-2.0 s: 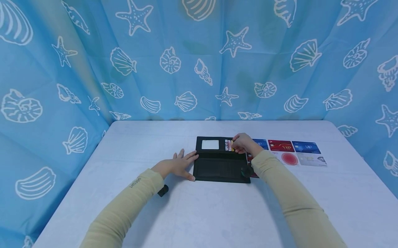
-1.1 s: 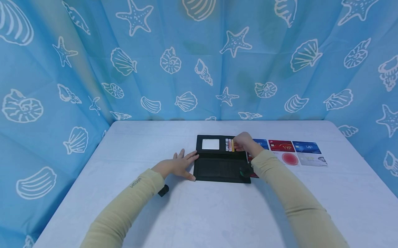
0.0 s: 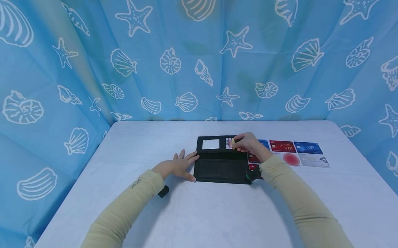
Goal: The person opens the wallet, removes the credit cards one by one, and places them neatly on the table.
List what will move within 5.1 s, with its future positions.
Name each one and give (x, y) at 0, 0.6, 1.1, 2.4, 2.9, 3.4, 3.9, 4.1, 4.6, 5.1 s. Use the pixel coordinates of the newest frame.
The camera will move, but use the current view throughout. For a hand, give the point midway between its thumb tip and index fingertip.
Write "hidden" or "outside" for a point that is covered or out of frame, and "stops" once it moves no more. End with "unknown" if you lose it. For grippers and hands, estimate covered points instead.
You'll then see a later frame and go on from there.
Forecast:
yellow card: (233, 144) (234, 145) (235, 145) (236, 145) (238, 144) (241, 144) (244, 145) (248, 145) (258, 149) (267, 155)
right hand: (235, 141) (236, 142) (238, 143) (239, 143) (244, 142) (249, 141) (257, 141) (261, 141) (272, 145) (280, 150)

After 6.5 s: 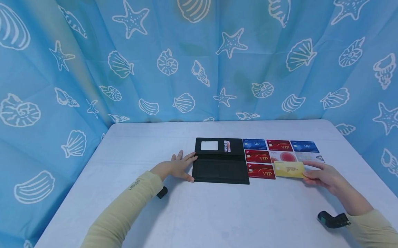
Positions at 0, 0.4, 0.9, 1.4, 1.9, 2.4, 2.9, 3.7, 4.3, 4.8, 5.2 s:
right hand: (302, 165) (303, 168) (301, 169) (300, 171) (300, 172) (298, 171) (298, 172) (298, 173) (299, 164) (287, 154) (276, 146)

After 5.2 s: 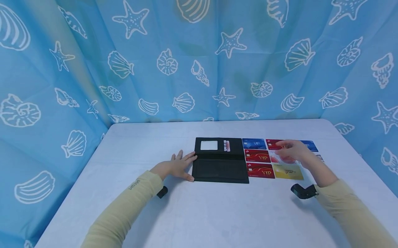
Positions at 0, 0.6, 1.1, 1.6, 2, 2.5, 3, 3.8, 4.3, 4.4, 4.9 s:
right hand: (276, 146) (259, 140) (250, 139) (242, 139) (236, 139) (231, 140) (230, 143) (230, 144) (231, 142) stops

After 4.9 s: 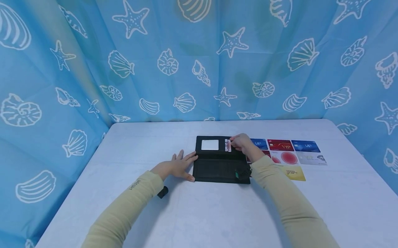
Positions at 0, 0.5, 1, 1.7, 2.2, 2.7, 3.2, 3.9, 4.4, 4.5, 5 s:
white card with pink circle: (229, 145) (229, 145) (230, 145) (229, 145) (230, 145) (230, 145) (232, 145) (234, 145) (236, 145) (237, 145) (240, 145)
right hand: (233, 141) (232, 141) (233, 141) (231, 143) (232, 142) (233, 141) (235, 142) (241, 141) (244, 141) (245, 141) (252, 141)

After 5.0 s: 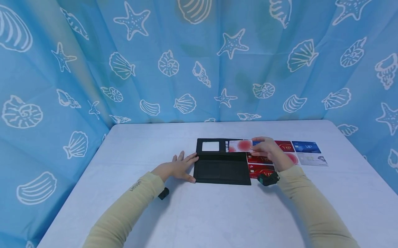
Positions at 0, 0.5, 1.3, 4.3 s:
white card with pink circle: (241, 146) (247, 146) (265, 155) (321, 175)
right hand: (253, 141) (260, 142) (277, 150) (333, 171)

